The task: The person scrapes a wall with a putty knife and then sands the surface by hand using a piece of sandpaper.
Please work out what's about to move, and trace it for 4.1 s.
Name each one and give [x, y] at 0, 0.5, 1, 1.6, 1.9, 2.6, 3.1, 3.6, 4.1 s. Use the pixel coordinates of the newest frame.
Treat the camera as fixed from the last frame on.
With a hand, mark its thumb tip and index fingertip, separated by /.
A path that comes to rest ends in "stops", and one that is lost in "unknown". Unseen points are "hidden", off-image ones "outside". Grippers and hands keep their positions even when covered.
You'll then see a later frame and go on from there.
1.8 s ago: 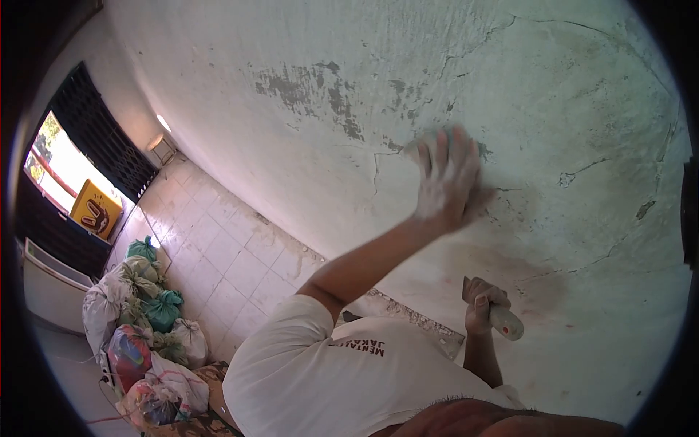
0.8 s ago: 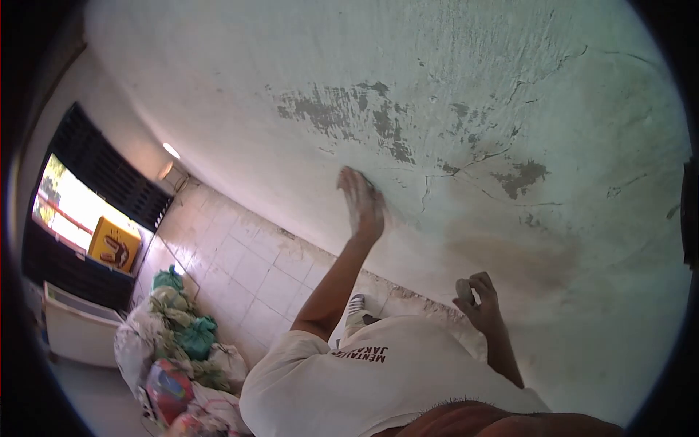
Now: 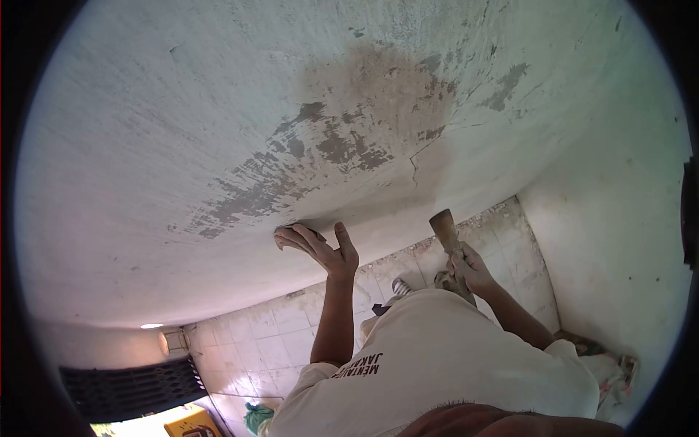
putty knife with pale handle: [453, 251] [440, 232] [439, 219] [421, 256] [422, 257] [411, 248] [409, 265] [415, 237] [435, 259]
right hand: [450, 266]/[452, 257] [435, 222]/[433, 228] [434, 206]/[431, 216] [413, 254]/[413, 251] [412, 283]/[411, 268] [443, 264]/[442, 238] [406, 322]/[456, 278] [375, 252]/[408, 230] [403, 281]/[443, 259]

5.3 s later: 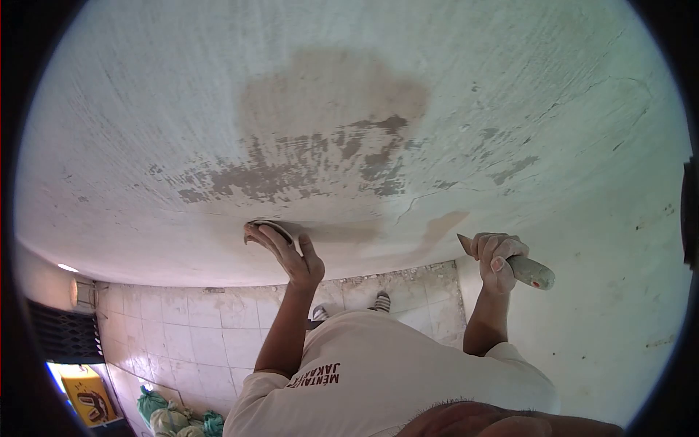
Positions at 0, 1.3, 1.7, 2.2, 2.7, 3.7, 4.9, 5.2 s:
putty knife with pale handle: [505, 261] [538, 214] [535, 217] [533, 221] [561, 238] [548, 216] [382, 270] [365, 276]
folded piece of sandpaper: [269, 232] [433, 164] [480, 185] [458, 184] [377, 199] [394, 158] [178, 197] [78, 208]
left hand: [300, 235]/[259, 224] [470, 182]/[455, 140] [508, 204]/[510, 166] [504, 201]/[466, 168] [421, 195]/[367, 179] [454, 159]/[379, 127] [238, 194]/[168, 175] [120, 182]/[71, 198]
right hand: [490, 262]/[493, 267] [536, 210]/[534, 216] [532, 213]/[530, 219] [548, 221]/[523, 215] [568, 256]/[551, 242] [563, 242]/[543, 225] [367, 265]/[378, 274] [351, 270]/[360, 280]

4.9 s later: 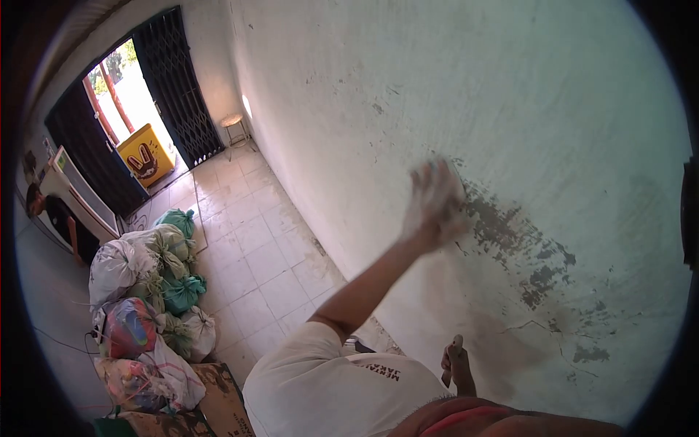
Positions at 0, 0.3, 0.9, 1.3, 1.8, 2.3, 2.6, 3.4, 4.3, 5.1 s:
putty knife with pale handle: [453, 356] [441, 348] [422, 351] [424, 366] [422, 361] [421, 368] [434, 376] [461, 393] hidden [397, 320]
folded piece of sandpaper: [440, 185] [378, 110] [385, 149] [336, 100] [335, 83] [365, 90] [416, 129] [526, 285] [489, 274] [329, 96]
left hand: [468, 222]/[449, 170] [420, 137]/[380, 100] [416, 187]/[389, 138] [362, 108]/[333, 90] [368, 93]/[334, 70] [409, 111]/[367, 77] [464, 180]/[429, 124] [538, 320]/[540, 266] [507, 306]/[496, 268] [353, 106]/[329, 85]
right hand: [451, 343]/[447, 356] [441, 335]/[435, 347] [417, 346]/[415, 356] [414, 346]/[415, 356] [411, 342]/[412, 352] [416, 355]/[415, 365] [428, 372]/[427, 381] [452, 393]/[455, 398] [450, 387]/[452, 393] [389, 323]/[397, 324]

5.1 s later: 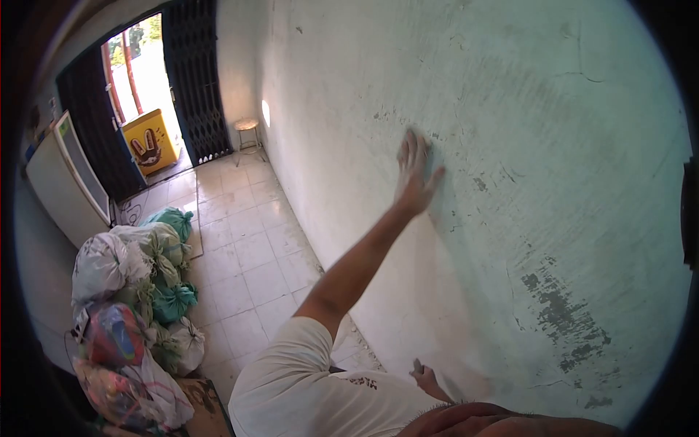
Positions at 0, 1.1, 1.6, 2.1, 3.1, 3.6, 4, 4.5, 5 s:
putty knife with pale handle: [417, 368] hidden hidden [342, 264] [355, 203] [384, 238] [372, 246] [356, 269] [346, 232]
folded piece of sandpaper: [416, 147] [374, 114] [323, 81] [323, 44] [339, 213] [362, 250] [572, 276] [645, 94] outside
left hand: [442, 167]/[417, 134] [388, 140]/[378, 114] [332, 88]/[319, 78] [330, 55]/[323, 44] [341, 205]/[338, 216] [372, 237]/[371, 246] [365, 252]/[371, 256] [359, 267]/[365, 264] [345, 228]/[353, 234]
right hand: [410, 371]/[416, 372] [391, 309]/[397, 313] [370, 279]/[378, 285] [331, 262]/[341, 273] [358, 203]/[352, 206] [363, 240]/[370, 245] [559, 272]/[586, 259] [631, 88]/[648, 73] outside

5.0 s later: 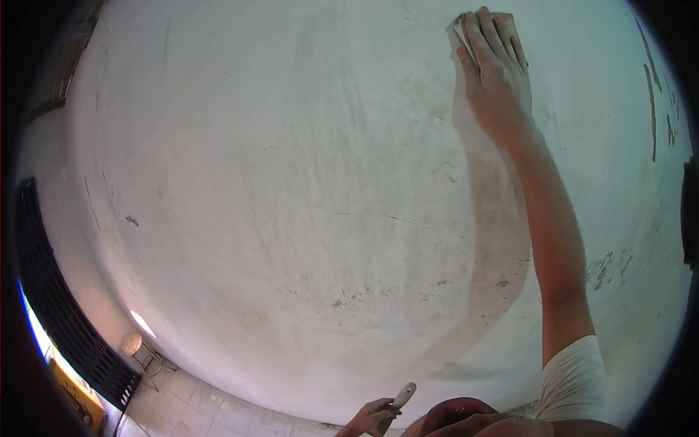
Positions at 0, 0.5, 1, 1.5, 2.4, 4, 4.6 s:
putty knife with pale handle: [394, 406] [327, 389] [296, 393] [302, 370] [415, 352] hidden [351, 365]
folded piece of sandpaper: [487, 39] [207, 86] [326, 18] [438, 324] [574, 302] [622, 234] [604, 138]
left hand: [392, 406]/[398, 402] [321, 387]/[334, 392] [298, 392]/[304, 401] [311, 374]/[305, 376] [424, 350]/[414, 354] [427, 356]/[419, 352] [368, 375]/[370, 374]
right hand: [463, 48]/[469, 18] [203, 110]/[193, 94] [318, 37]/[310, 21] [413, 336]/[424, 318] [564, 305]/[580, 292] [599, 232]/[622, 216] [561, 154]/[592, 126]

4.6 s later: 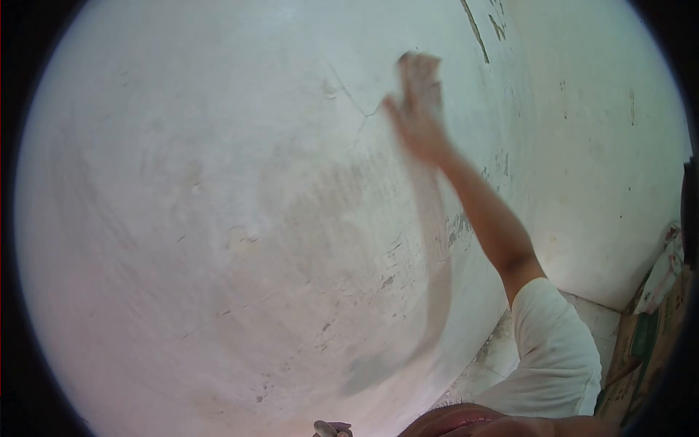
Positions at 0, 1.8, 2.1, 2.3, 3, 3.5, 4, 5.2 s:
putty knife with pale handle: [325, 429] outside outside outside [335, 412] [332, 410] [327, 414] [309, 420]
folded piece of sandpaper: [419, 75] hidden [107, 262] [229, 277] [461, 265] [480, 263] [502, 217] [441, 293]
left hand: [346, 427]/[347, 423] outside outside outside [313, 402]/[319, 414] [309, 397]/[320, 413] [305, 397]/[318, 411] [314, 410]/[309, 409]

